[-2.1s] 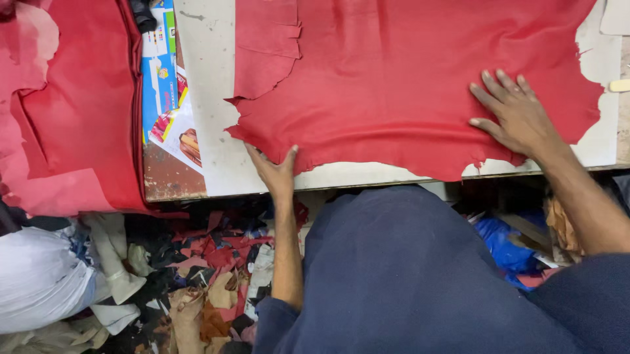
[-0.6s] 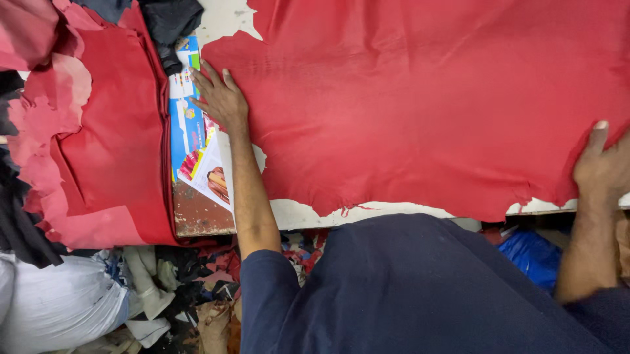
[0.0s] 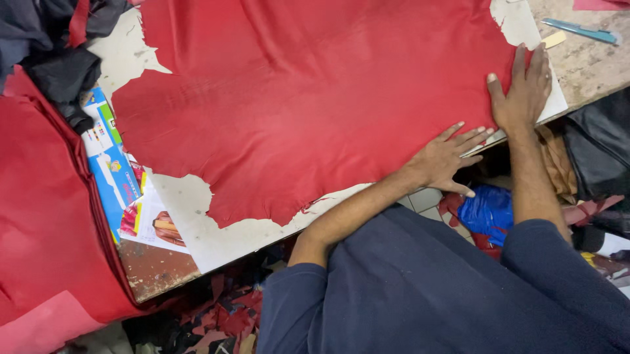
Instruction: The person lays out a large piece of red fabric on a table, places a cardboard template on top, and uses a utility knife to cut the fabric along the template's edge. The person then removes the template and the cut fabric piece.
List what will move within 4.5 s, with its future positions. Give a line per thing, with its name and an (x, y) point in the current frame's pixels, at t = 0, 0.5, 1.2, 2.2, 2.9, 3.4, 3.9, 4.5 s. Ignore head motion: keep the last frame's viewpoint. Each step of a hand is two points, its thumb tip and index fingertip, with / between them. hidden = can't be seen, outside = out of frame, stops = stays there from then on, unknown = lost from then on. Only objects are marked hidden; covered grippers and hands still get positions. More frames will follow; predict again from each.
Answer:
red leather hide: (320, 84) (321, 84) (333, 79) (357, 137) (348, 148) (355, 144) (359, 147) (356, 156)
left hand: (468, 195)/(483, 155) (238, 151)/(205, 140) (219, 170)/(201, 176) (242, 273)/(234, 276) (239, 266)/(220, 264) (214, 152)/(190, 158) (207, 158)/(202, 167) (202, 173)/(197, 179)
right hand: (488, 79)/(522, 47) (493, 80)/(527, 48) (494, 80)/(525, 51) (526, 188)/(534, 185) (476, 219)/(482, 201) (391, 138)/(391, 98) unknown

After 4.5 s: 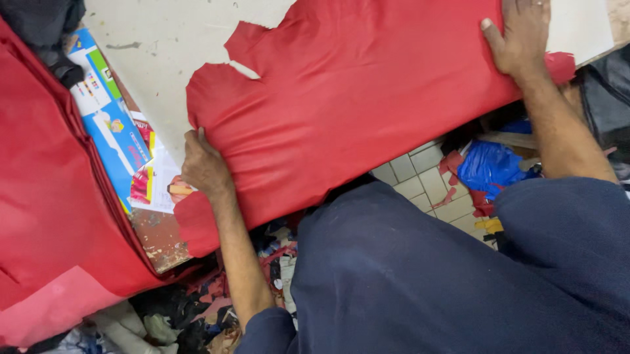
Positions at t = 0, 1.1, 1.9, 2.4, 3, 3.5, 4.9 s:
red leather hide: (364, 108) (364, 99) (371, 97) (367, 93) stops
left hand: (200, 132)/(195, 140) (303, 123)/(276, 89) (181, 153)/(142, 158) (183, 150)/(146, 155) (183, 149)/(145, 154) (184, 149)/(146, 154) (163, 157)/(135, 154)
right hand: (488, 29)/outside (305, 195)/(272, 164) (458, 3)/outside (457, 2)/outside outside outside outside

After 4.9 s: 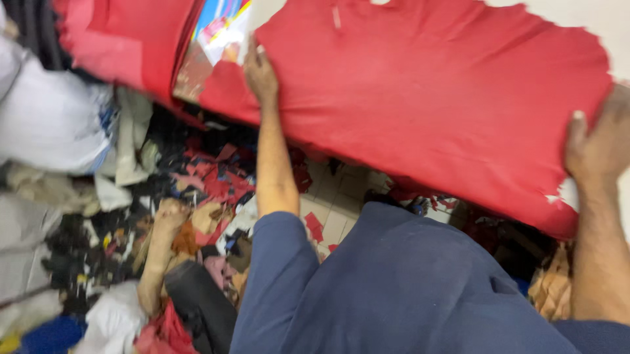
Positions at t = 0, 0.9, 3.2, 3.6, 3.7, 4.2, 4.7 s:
cereal-box cardboard sleeve template: hidden outside hidden hidden hidden (442, 131) (417, 102)
left hand: (260, 36)/(247, 19) (267, 46)/(252, 35) (273, 46)/(258, 35) (271, 45)/(261, 27) (271, 47)/(263, 25) (264, 54)/(272, 33) (322, 66)/(294, 39)
right hand: (575, 119)/(621, 95) (551, 106)/(604, 75) unknown

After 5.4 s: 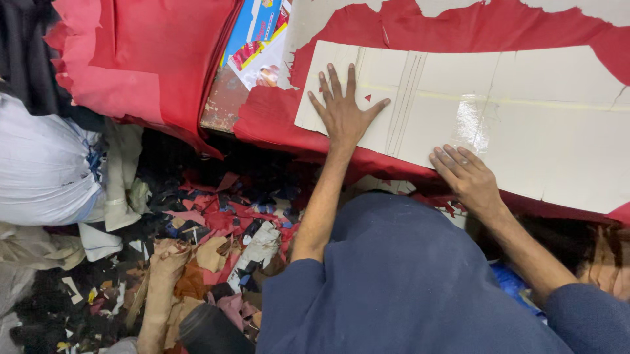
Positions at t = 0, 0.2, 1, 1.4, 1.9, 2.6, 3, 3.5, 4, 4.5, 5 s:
cereal-box cardboard sleeve template: (472, 118) (480, 115) (468, 120) (456, 124) (462, 125) (448, 157) (451, 140) (446, 128) (445, 125) (445, 125) (450, 125)
left hand: (387, 103)/(348, 66) (387, 103)/(348, 64) (378, 108)/(341, 69) (375, 109)/(340, 69) (377, 110)/(341, 70) (368, 130)/(342, 82) (357, 121)/(326, 78) (354, 108)/(320, 68) (361, 93)/(320, 61) (363, 88)/(322, 57) (367, 82)/(325, 51)
right hand: (444, 169)/(433, 155) (443, 173)/(432, 156) (431, 177)/(424, 161) (488, 156)/(508, 133) (543, 119)/(593, 95) (583, 206)/(617, 193) (609, 170)/(625, 149) (601, 147)/(605, 130) (595, 144)/(596, 130) (593, 143)/(596, 127) (583, 148)/(588, 133)

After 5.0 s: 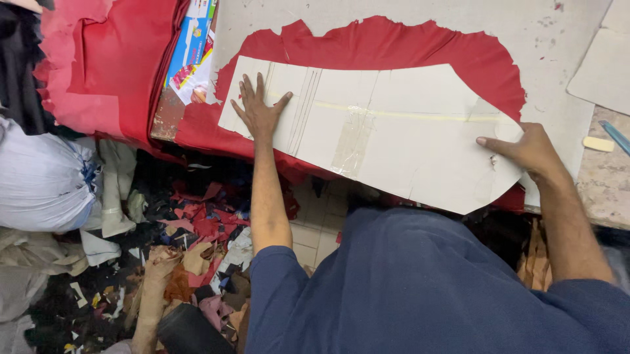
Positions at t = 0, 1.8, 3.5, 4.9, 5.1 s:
red leather hide: (369, 57) (383, 72) outside (354, 84) (353, 80)
right hand: (485, 141)/(495, 127) (507, 64)/(528, 43) outside unknown

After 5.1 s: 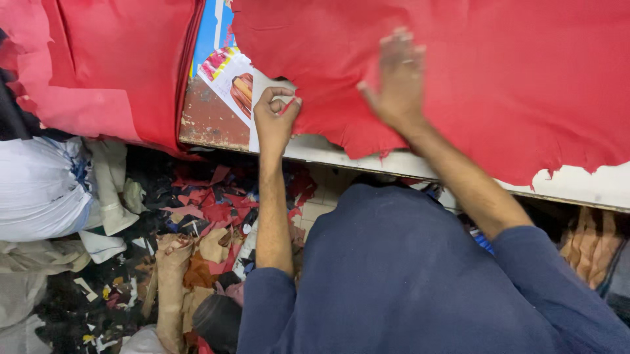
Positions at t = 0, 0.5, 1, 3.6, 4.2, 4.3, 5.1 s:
red leather hide: (443, 64) (453, 61) (433, 48) (453, 125) stops
cereal-box cardboard sleeve template: hidden hidden hidden hidden (480, 46) (480, 43) (464, 56)
left hand: (299, 101)/(292, 95) (357, 62)/(342, 15) (425, 26)/outside (585, 220)/(583, 195) (327, 103)/(312, 100) (332, 93)/(323, 91) (310, 104)/(295, 87)
right hand: (363, 90)/(390, 45) (319, 142)/(307, 97) (614, 118)/outside unknown

